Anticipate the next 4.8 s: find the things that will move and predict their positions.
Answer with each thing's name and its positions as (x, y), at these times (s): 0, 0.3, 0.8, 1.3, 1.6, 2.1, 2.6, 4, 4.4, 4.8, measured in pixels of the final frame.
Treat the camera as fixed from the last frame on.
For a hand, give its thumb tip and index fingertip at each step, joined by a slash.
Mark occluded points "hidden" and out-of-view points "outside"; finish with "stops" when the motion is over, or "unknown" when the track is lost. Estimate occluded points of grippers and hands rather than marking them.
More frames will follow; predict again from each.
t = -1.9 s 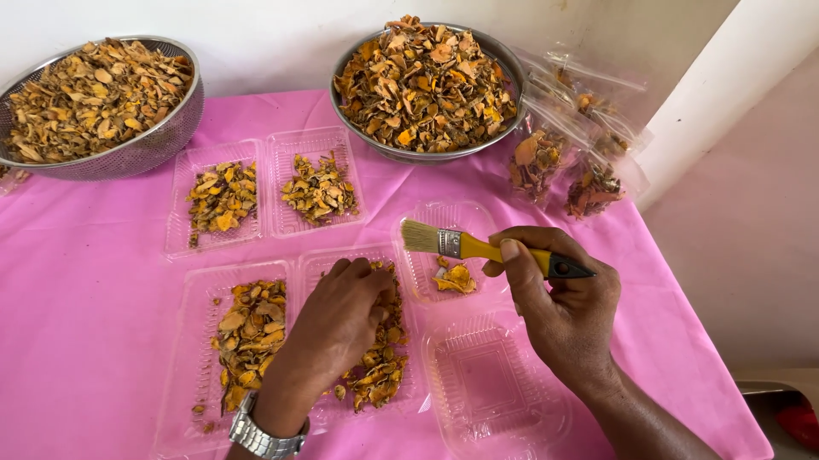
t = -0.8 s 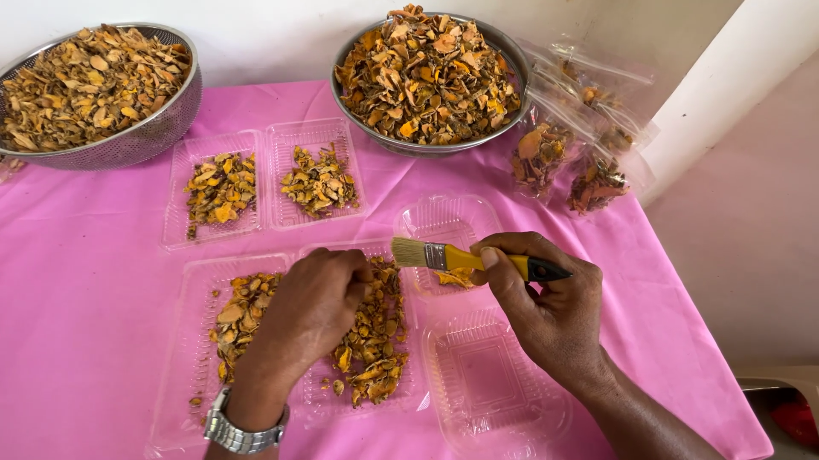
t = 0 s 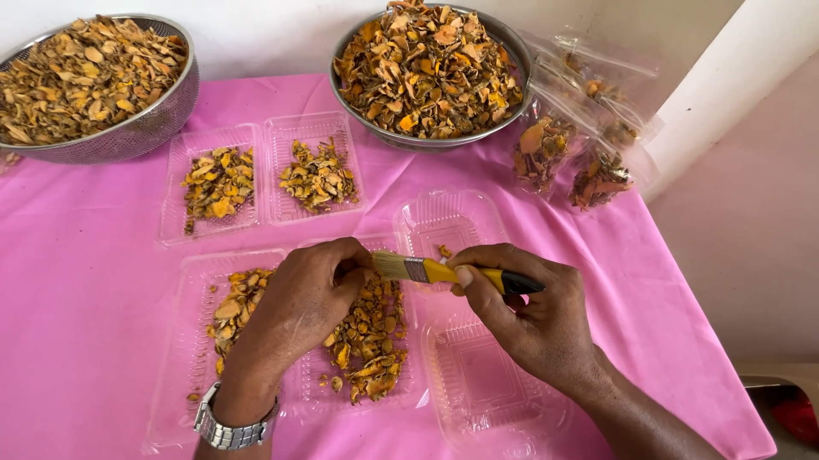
yellow-handled paintbrush: (447, 273) (434, 290) (478, 254) (502, 234) (493, 241) (485, 246) (464, 263) (485, 245) (480, 250) (479, 250)
dried turmeric piece: hidden hidden hidden hidden hidden hidden (384, 262) (422, 271) stops
left hand: (357, 274)/(372, 274) (352, 258)/(370, 258) (370, 263)/(379, 253) (380, 261)/(396, 236) (372, 287)/(381, 275) (375, 279)/(379, 276) (378, 265)/(382, 278) (405, 275)/(418, 271) (354, 272)/(357, 258) (354, 274)/(357, 272)
right hand: (462, 274)/(452, 258) (445, 291)/(437, 273) (490, 255)/(479, 247) (530, 231)/(518, 225) (514, 238)/(505, 230) (500, 243)/(494, 232) (480, 267)/(467, 254) (512, 240)/(497, 234) (502, 245)/(489, 236) (500, 242)/(488, 237)

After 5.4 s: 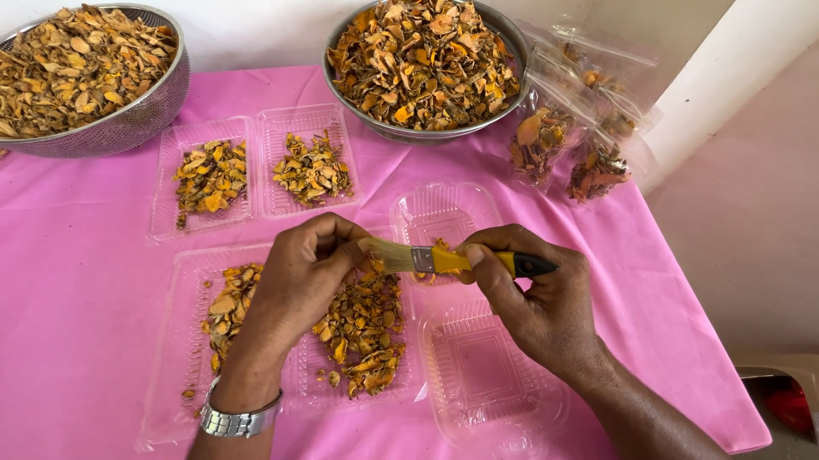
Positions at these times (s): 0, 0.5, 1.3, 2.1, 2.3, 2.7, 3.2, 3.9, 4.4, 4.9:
yellow-handled paintbrush: (456, 261) (490, 231) (487, 234) (461, 256) (477, 246) (488, 238) (489, 236) (481, 243) (447, 269) (459, 262)
dried turmeric piece: (374, 253) (394, 247) hidden hidden hidden hidden hidden hidden hidden hidden
dried turmeric piece: hidden hidden hidden (372, 236) (383, 235) (405, 250) hidden hidden hidden hidden
left hand: (365, 251)/(372, 249) (386, 254)/(386, 249) (365, 281)/(372, 289) (370, 243)/(373, 244) (380, 252)/(382, 252) (398, 261)/(403, 263) (368, 251)/(376, 237) (362, 266)/(362, 266) (369, 254)/(373, 258) (371, 245)/(372, 251)
right hand: (472, 251)/(459, 250) (511, 226)/(498, 220) (514, 224)/(498, 224) (483, 250)/(469, 243) (495, 237)/(482, 233) (514, 228)/(499, 226) (516, 228)/(501, 225) (501, 233)/(488, 230) (460, 267)/(452, 255) (473, 252)/(463, 250)

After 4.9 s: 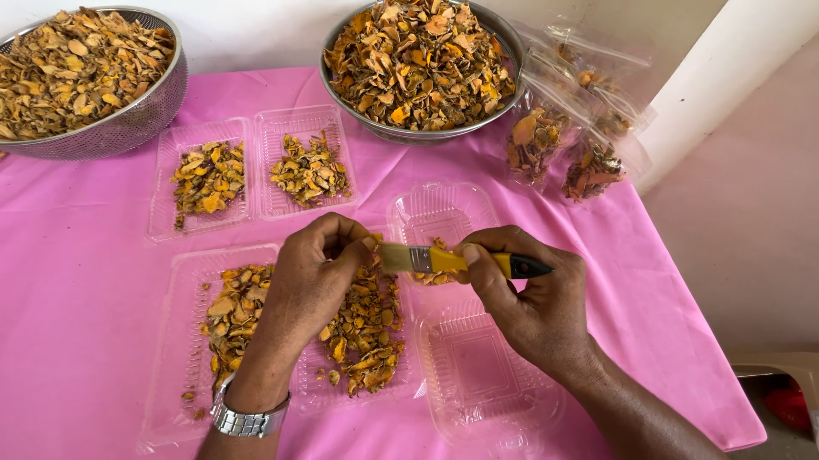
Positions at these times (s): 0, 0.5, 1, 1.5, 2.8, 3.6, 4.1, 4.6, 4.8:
yellow-handled paintbrush: (456, 261) (481, 236) (478, 240) (470, 244) (465, 250) (453, 265) (465, 263) (489, 237) (488, 238)
dried turmeric piece: (376, 239) (396, 252) hidden hidden hidden hidden hidden hidden hidden
dried turmeric piece: hidden hidden hidden hidden (369, 232) (371, 243) (379, 240) (402, 255) (408, 259)
left hand: (368, 244)/(369, 251) (387, 260)/(394, 260) (361, 280)/(366, 281) (360, 281)/(366, 271) (365, 241)/(369, 244) (368, 248)/(379, 247) (366, 251)/(379, 246) (398, 260)/(406, 257) (400, 263)/(409, 259)
right hand: (469, 251)/(459, 249) (505, 232)/(490, 224) (498, 234)/(484, 227) (489, 235)/(477, 231) (485, 249)/(472, 238) (470, 253)/(458, 253) (483, 244)/(466, 246) (517, 223)/(501, 226) (516, 224)/(499, 226)

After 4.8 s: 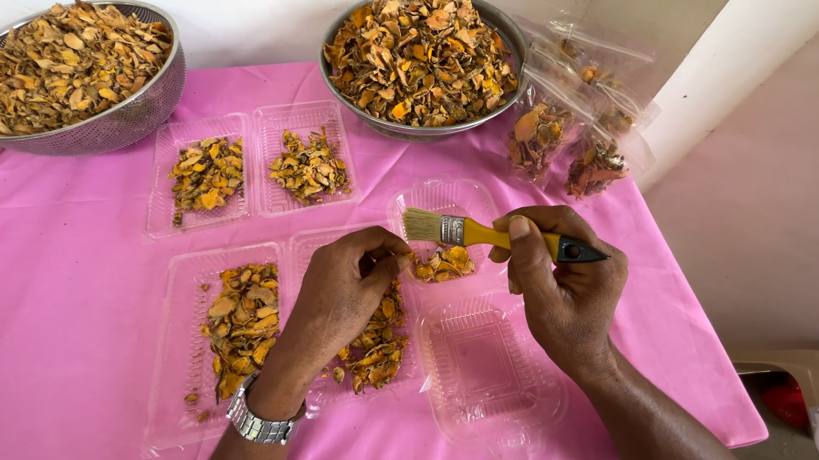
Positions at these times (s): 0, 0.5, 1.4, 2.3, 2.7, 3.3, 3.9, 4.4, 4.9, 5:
yellow-handled paintbrush: (491, 235) (495, 234) (481, 248) (476, 246) (484, 244) (490, 239) (481, 244) (477, 246) (468, 254) (464, 256)
dried turmeric piece: hidden hidden hidden (377, 252) (394, 256) hidden hidden hidden hidden hidden
left hand: (402, 261)/(411, 256) (389, 262)/(410, 246) (364, 281)/(376, 288) (366, 252)/(369, 255) (382, 258)/(385, 260) (369, 252)/(381, 230) (340, 276)/(355, 280) (345, 275)/(355, 274) (358, 255)/(373, 251) (362, 256)/(379, 250)
right hand: (520, 221)/(503, 223) (525, 220)/(505, 222) (501, 233)/(484, 233) (491, 243)/(473, 237) (519, 232)/(497, 233) (523, 229)/(503, 229) (509, 235)/(492, 232) (501, 235)/(485, 233) (484, 242)/(469, 240) (479, 246)/(465, 244)

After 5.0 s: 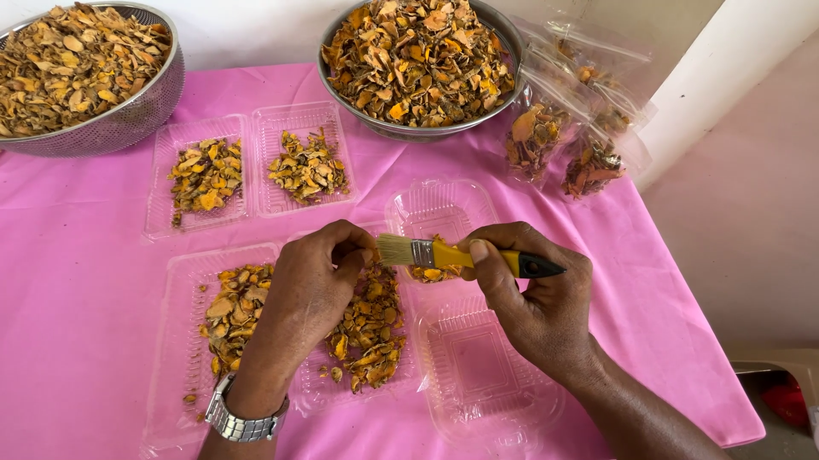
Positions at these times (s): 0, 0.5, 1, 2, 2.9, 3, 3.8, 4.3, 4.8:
yellow-handled paintbrush: (461, 257) (450, 269) (490, 237) (480, 242) (478, 243) (477, 244) (448, 252) (486, 222) (481, 225)
dried turmeric piece: hidden hidden hidden hidden hidden hidden (365, 250) (411, 259) hidden
left hand: (360, 257)/(377, 250) (360, 254)/(380, 242) (382, 260)/(394, 253) (344, 280)/(349, 267) (344, 286)/(348, 274) (346, 281)/(346, 279) (367, 239)/(369, 250) (400, 260)/(405, 252) (326, 279)/(326, 268)
right hand: (475, 246)/(461, 245) (470, 254)/(460, 251) (523, 223)/(501, 229) (504, 227)/(489, 232) (502, 228)/(485, 230) (502, 228)/(485, 231) (469, 248)/(454, 240) (516, 220)/(498, 214) (509, 223)/(493, 216)

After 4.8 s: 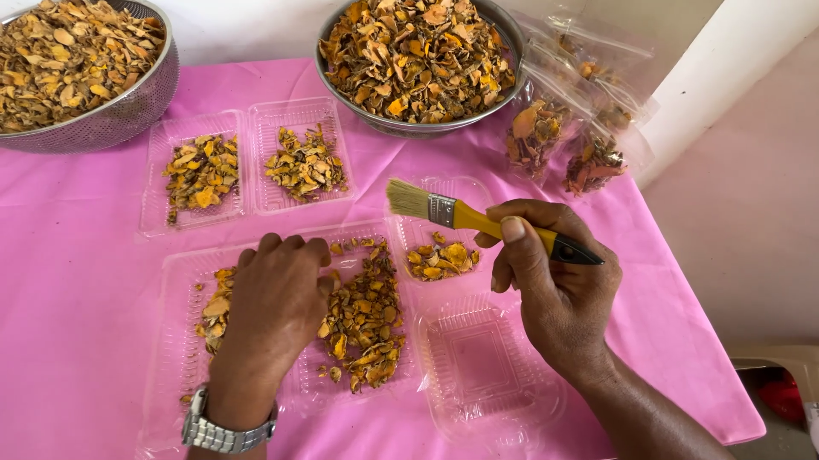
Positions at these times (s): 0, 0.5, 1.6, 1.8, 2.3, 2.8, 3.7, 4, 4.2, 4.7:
yellow-handled paintbrush: (484, 224) (478, 227) (470, 237) (463, 255) (494, 229) (485, 236) (481, 241) (477, 244) stops
left hand: (325, 277)/(325, 267) (336, 282)/(342, 280) (360, 237)/(365, 234) (365, 239)/(369, 237) (380, 265)/(386, 229) (366, 311)/(362, 288) (384, 325)/(366, 307) (372, 314)/(366, 313) (370, 309)/(366, 311) (376, 318)/(369, 312)
right hand: (513, 222)/(496, 215) (504, 227)/(488, 215) (487, 243)/(469, 234) (487, 240)/(466, 244) (525, 215)/(505, 219) (515, 221)/(496, 225) (507, 227)/(486, 231) (501, 228)/(480, 232) stops

